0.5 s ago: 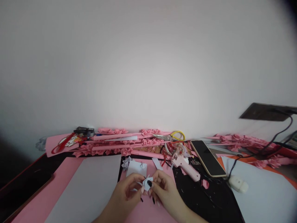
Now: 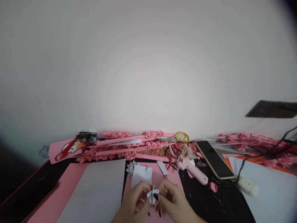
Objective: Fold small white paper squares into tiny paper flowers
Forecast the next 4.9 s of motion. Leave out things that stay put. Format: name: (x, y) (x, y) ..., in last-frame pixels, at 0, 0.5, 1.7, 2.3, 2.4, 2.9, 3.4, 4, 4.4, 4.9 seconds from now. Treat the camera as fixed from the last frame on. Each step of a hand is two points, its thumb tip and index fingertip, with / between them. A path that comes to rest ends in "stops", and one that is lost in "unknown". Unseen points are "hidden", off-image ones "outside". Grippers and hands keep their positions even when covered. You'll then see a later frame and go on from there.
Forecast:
small folded white paper: (153, 196) (153, 197) (154, 198) (151, 202) (151, 203) (151, 208) (152, 194) (153, 198) (153, 198) (151, 198)
right hand: (153, 194)/(159, 198) (150, 195)/(161, 200) (155, 194)/(163, 200) (154, 195)/(161, 205) (153, 198)/(161, 206) (152, 203)/(160, 214) (158, 191)/(155, 186) (156, 195)/(155, 195) (157, 193)/(157, 201) (162, 206)/(151, 199)

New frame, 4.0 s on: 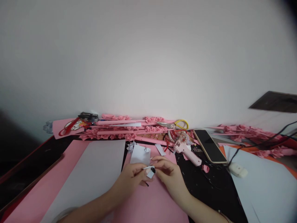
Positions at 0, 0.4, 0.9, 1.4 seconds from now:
right hand: (153, 169)/(152, 169) (154, 168)/(154, 173) (158, 178)/(148, 171) (158, 174)/(150, 166)

